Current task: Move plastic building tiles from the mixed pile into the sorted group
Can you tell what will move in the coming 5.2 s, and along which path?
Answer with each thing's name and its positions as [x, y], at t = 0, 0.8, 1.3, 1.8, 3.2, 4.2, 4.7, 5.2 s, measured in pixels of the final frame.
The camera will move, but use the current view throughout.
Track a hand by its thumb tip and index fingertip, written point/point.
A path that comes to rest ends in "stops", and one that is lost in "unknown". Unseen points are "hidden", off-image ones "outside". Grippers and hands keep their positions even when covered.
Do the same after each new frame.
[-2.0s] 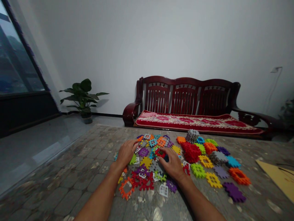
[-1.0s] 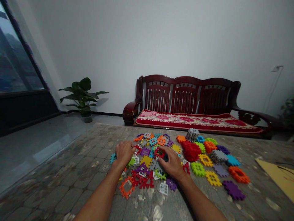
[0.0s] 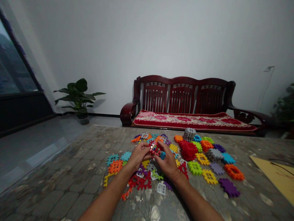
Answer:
stack of red tiles: [157, 153] [156, 151] [157, 150] [189, 142] [184, 145] [188, 146] stops
left hand: [153, 147]/[149, 146] [158, 150]/[157, 148] [156, 146]/[157, 146] [127, 136]/[128, 135] [128, 142]/[128, 141] [138, 160]/[143, 155] [135, 150]/[136, 148] [124, 150]/[126, 147]
right hand: [157, 156]/[157, 142] [157, 156]/[155, 144] [160, 154]/[158, 142] [193, 147]/[190, 133] [182, 152]/[175, 140] [160, 166]/[155, 157] [165, 148]/[161, 149] [165, 147]/[163, 140]

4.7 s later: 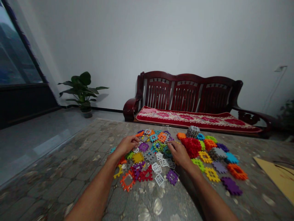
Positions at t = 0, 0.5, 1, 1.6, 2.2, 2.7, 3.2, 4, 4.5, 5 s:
left hand: [138, 144]/[139, 143] [127, 144]/[130, 141] [133, 148]/[137, 144] [131, 142]/[134, 139] [134, 143]/[135, 138] [134, 143]/[136, 141] stops
right hand: [168, 144]/[164, 145] [168, 143]/[167, 137] [168, 150]/[162, 142] [162, 151]/[160, 145] [163, 144]/[160, 138] [165, 144]/[160, 142] [167, 141]/[163, 135] [172, 145]/[170, 138] [172, 145]/[172, 142] [170, 146]/[169, 140]

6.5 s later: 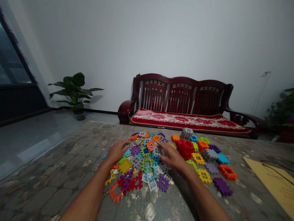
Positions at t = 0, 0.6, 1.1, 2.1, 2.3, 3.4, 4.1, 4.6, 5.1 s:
grey lattice tile: [157, 150] [188, 126] [187, 129] stops
right hand: [161, 157]/[157, 143] [189, 131]/[188, 121] [189, 131]/[187, 122] [159, 151]/[157, 142] [155, 152]/[154, 146] [162, 146]/[158, 138] [162, 150]/[161, 144] [161, 152]/[161, 141] [163, 153]/[159, 139]

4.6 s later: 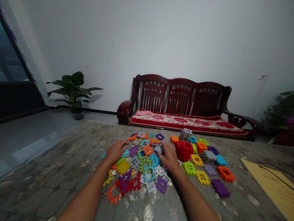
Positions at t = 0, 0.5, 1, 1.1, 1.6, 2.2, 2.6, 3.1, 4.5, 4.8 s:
solid grey tile: [158, 149] [159, 147] [159, 147] [159, 147] [155, 156] [155, 158] [154, 158] [154, 158] [156, 154] [155, 154]
right hand: [160, 153]/[160, 142] [162, 154]/[159, 140] [160, 152]/[160, 141] [160, 151]/[160, 140] [153, 162]/[154, 151] [160, 164]/[152, 151] [160, 164]/[151, 151] [159, 165]/[149, 152] [161, 151]/[159, 146] [163, 160]/[157, 149]

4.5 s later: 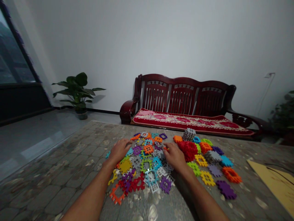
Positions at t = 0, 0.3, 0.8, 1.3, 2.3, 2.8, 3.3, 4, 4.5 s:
solid grey tile: [159, 153] [159, 154] [159, 155] [159, 154] [159, 149] [193, 135] [213, 152] [213, 153] [214, 154]
right hand: [164, 151]/[162, 145] [167, 160]/[160, 148] [164, 160]/[160, 147] [165, 160]/[159, 151] [165, 153]/[161, 140] [199, 144]/[196, 131] [219, 155]/[214, 145] unknown

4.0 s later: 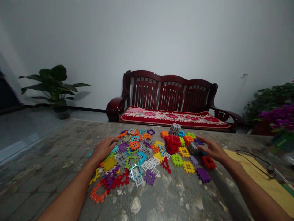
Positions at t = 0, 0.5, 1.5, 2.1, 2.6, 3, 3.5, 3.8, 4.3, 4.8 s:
lime green frame tile: [131, 161] [131, 161] [131, 161] [133, 155] hidden hidden hidden hidden hidden hidden

